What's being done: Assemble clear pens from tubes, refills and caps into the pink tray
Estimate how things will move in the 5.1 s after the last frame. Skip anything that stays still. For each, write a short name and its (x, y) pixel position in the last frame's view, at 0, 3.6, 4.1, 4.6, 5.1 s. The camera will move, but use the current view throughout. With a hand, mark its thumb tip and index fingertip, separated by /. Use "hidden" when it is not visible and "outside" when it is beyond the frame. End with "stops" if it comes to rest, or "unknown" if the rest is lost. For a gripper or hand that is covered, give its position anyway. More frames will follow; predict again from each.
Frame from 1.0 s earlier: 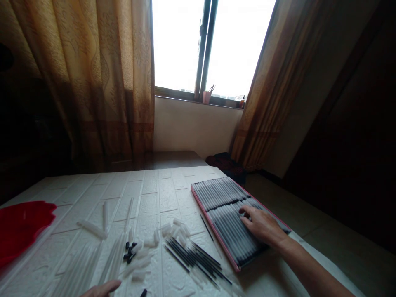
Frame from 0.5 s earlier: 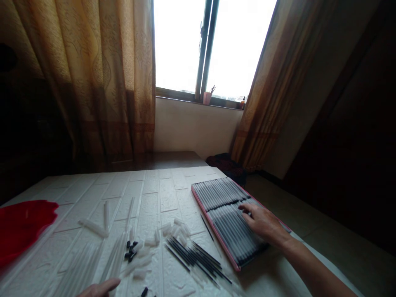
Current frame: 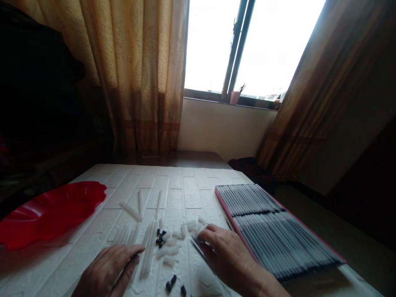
small black pen tip cap: (173, 280) hidden (172, 285) (171, 272) (165, 279)
left hand: (135, 262)/(140, 247) (145, 295)/(156, 281) (145, 286)/(154, 277) (149, 288)/(156, 281) (151, 288)/(156, 289)
right hand: (204, 244)/(201, 250) (169, 296)/(164, 251) (181, 285)/(172, 292) (171, 267)/(168, 269) (165, 283)/(164, 285)

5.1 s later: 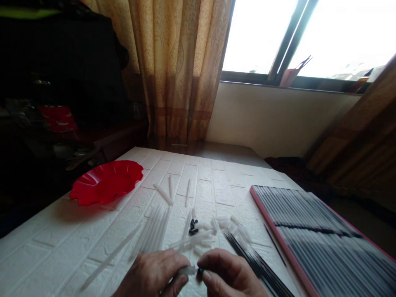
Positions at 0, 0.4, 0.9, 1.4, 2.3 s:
clear pen tube: (184, 271) (186, 274) (187, 279) stops
small black pen tip cap: (200, 271) (198, 273) (196, 278) stops
left hand: (187, 275)/(190, 276) (187, 277)/(192, 274) (189, 282)/(193, 275) (189, 283)/(193, 278) (188, 290)/(195, 281)
right hand: (202, 276)/(198, 275) (197, 278)/(195, 275) (197, 275)/(196, 281) (202, 271)/(203, 284) (207, 273)/(210, 294)

